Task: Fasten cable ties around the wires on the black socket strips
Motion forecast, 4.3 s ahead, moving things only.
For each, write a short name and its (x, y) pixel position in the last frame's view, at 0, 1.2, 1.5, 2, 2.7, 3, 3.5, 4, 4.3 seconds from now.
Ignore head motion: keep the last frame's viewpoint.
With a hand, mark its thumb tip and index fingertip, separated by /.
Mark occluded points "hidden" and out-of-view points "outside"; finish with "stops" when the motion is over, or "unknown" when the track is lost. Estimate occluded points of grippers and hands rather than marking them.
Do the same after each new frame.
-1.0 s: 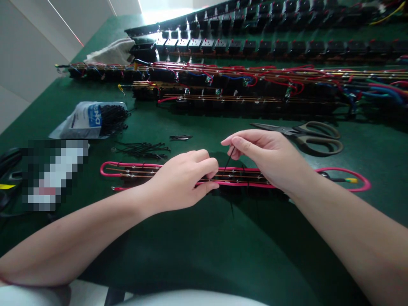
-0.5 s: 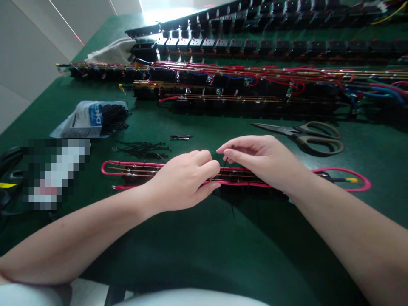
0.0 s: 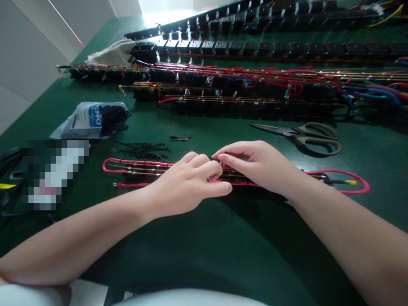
black cable tie: (221, 165) (216, 165) (215, 167) (216, 169) stops
left hand: (211, 180)/(220, 186) (215, 182)/(212, 185) (215, 182)/(214, 187) (216, 183)/(219, 191) (214, 176)/(204, 168) stops
right hand: (219, 157)/(211, 160) (220, 159)/(223, 168) (221, 162)/(221, 171) (217, 170)/(217, 174) (218, 170)/(218, 174) (219, 172)/(222, 176) (219, 173)/(220, 177) stops

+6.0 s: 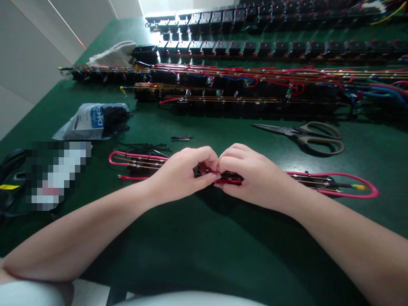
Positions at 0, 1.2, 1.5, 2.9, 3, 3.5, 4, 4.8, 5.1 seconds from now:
black cable tie: (217, 172) hidden hidden hidden hidden (215, 173) (223, 182) stops
left hand: (216, 174)/(214, 172) (211, 173)/(214, 175) (211, 176)/(213, 178) (213, 175)/(216, 177) (211, 175)/(214, 178) (213, 173)/(212, 171) (220, 189)/(217, 196) (217, 192)/(215, 200) (219, 194)/(214, 202)
right hand: (222, 180)/(222, 180) (219, 182)/(217, 180) (218, 181)/(218, 182) (218, 180)/(220, 182) (218, 180)/(220, 182) (222, 185)/(212, 174) (224, 182)/(210, 169) (223, 179)/(209, 167) (222, 179)/(207, 161)

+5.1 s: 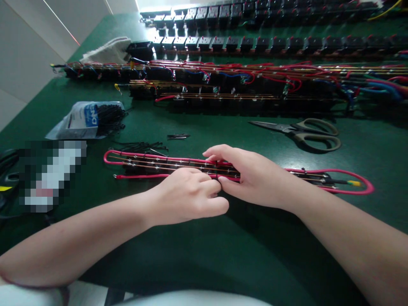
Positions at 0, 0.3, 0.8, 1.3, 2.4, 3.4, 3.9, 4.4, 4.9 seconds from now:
left hand: (216, 192)/(212, 200) (214, 183)/(204, 194) (216, 184)/(218, 186) (215, 184)/(215, 189) (219, 194)/(209, 200) (215, 194)/(208, 201) (219, 193)/(214, 200) (219, 189)/(217, 190) (221, 189)/(215, 190)
right hand: (219, 177)/(204, 159) (219, 184)/(205, 170) (216, 183)/(207, 172) (219, 184)/(204, 170) (220, 177)/(203, 164) (220, 178)/(203, 167) (219, 178)/(203, 167) (220, 179)/(205, 170) (221, 179)/(205, 170)

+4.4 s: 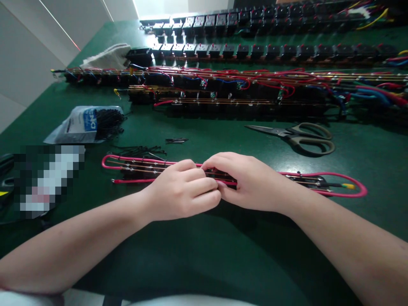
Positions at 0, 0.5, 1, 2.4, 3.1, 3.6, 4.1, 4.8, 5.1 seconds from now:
left hand: (215, 192)/(214, 194) (217, 193)/(212, 194) (217, 195)/(210, 197) (215, 193)/(211, 192) (217, 192)/(209, 193) (217, 195)/(211, 193) (216, 207)/(208, 189) (189, 179)/(187, 166) (189, 179)/(187, 167)
right hand: (216, 183)/(202, 174) (218, 182)/(202, 174) (219, 181)/(201, 171) (216, 181)/(202, 173) (217, 180)/(202, 172) (216, 181)/(201, 171) (213, 182)/(201, 172) (211, 180)/(197, 167) (207, 180)/(197, 166)

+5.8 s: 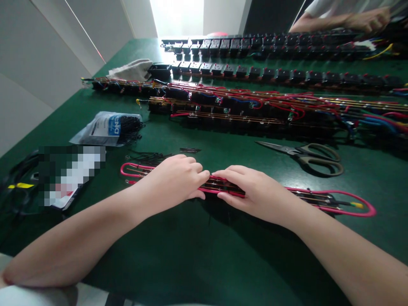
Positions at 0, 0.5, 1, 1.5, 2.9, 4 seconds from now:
black socket strip with looped red wire: (235, 190) (226, 190) (233, 188) (239, 188) (226, 181) (225, 180)
gray-handled scissors: (300, 154) (300, 154) (300, 154) (298, 153) (332, 205) (309, 200)
left hand: (204, 193)/(203, 177) (160, 184)/(180, 167) (154, 175)/(176, 176) (160, 172)/(178, 161) (215, 177)/(207, 169) (229, 200)/(237, 200)
right hand: (220, 193)/(212, 179) (220, 193)/(211, 179) (221, 195)/(211, 179) (304, 155)/(288, 150) (326, 222)/(342, 224) (304, 217)/(315, 218)

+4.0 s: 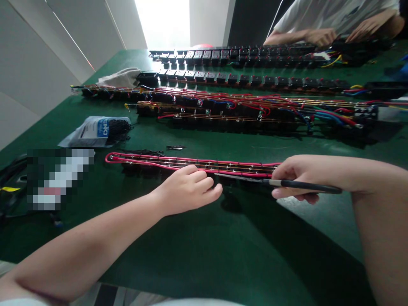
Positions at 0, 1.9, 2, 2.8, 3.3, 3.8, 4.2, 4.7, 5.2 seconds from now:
black socket strip with looped red wire: (205, 169) (196, 167) (198, 167) (193, 168) (192, 168) (192, 169) (199, 170) stops
black cable tie: (215, 176) (196, 168) (196, 168) (195, 170) (193, 170) (194, 171) hidden hidden hidden
gray-handled scissors: (278, 183) (266, 178) (265, 179) (259, 179) (256, 180) (257, 181) (248, 135) (244, 143) (243, 143)
left hand: (209, 186)/(217, 185) (197, 183)/(196, 184) (194, 181)/(193, 183) (197, 182)/(196, 183) (198, 182)/(199, 182) (199, 185)/(200, 185) (198, 177)/(198, 179) (178, 140)/(180, 142) (180, 144)/(182, 145)
right hand: (269, 194)/(280, 195) (253, 191)/(268, 191) (251, 191)/(269, 191) (246, 190)/(259, 191) (244, 192)/(258, 191) (245, 192)/(258, 191) (247, 146)/(247, 143) (248, 145)/(244, 141) (247, 146)/(243, 142)

